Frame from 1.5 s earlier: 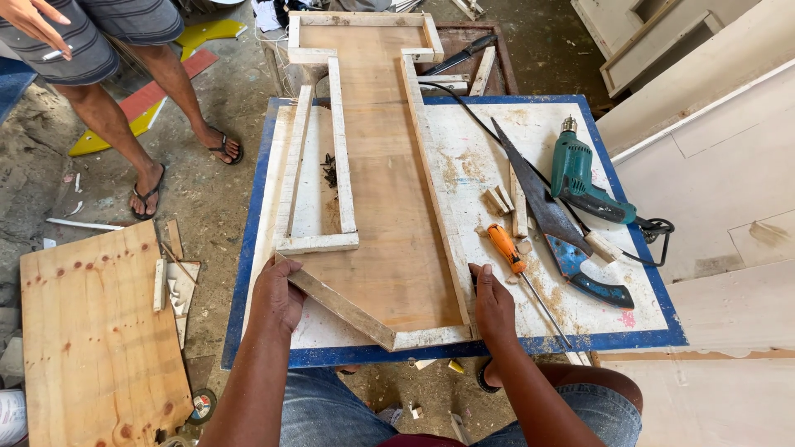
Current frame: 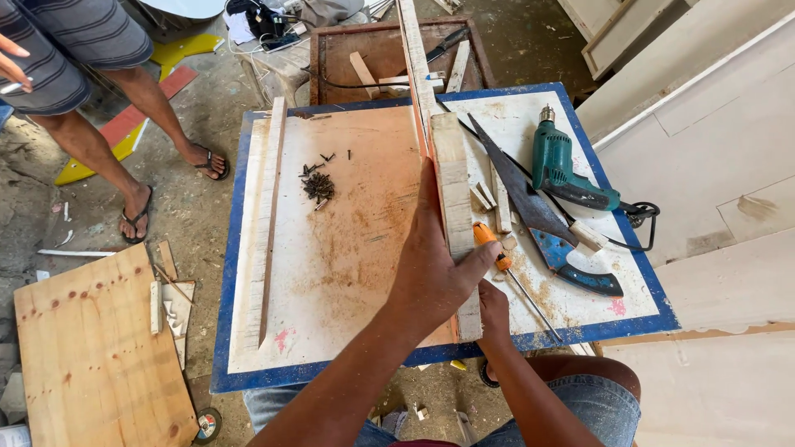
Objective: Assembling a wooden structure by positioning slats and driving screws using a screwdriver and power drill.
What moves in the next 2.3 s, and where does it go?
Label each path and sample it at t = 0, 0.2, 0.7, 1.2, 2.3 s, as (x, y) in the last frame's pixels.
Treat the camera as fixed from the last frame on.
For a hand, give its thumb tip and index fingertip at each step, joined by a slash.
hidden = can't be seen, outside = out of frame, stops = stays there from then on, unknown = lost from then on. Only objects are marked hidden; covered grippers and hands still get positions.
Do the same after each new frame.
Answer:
orange plywood number-one shape with slat frame: (434, 155) (445, 152) (445, 153) (470, 158) (395, 222)
left hand: (495, 243)/(425, 155) (501, 241)/(440, 156) (493, 241)/(440, 157) (471, 244)/(444, 218) (352, 334)/(342, 364)
right hand: (478, 278)/(472, 267) (481, 279)/(476, 269) (484, 275)/(479, 270) (506, 236)/(532, 206) (466, 364)/(489, 318)

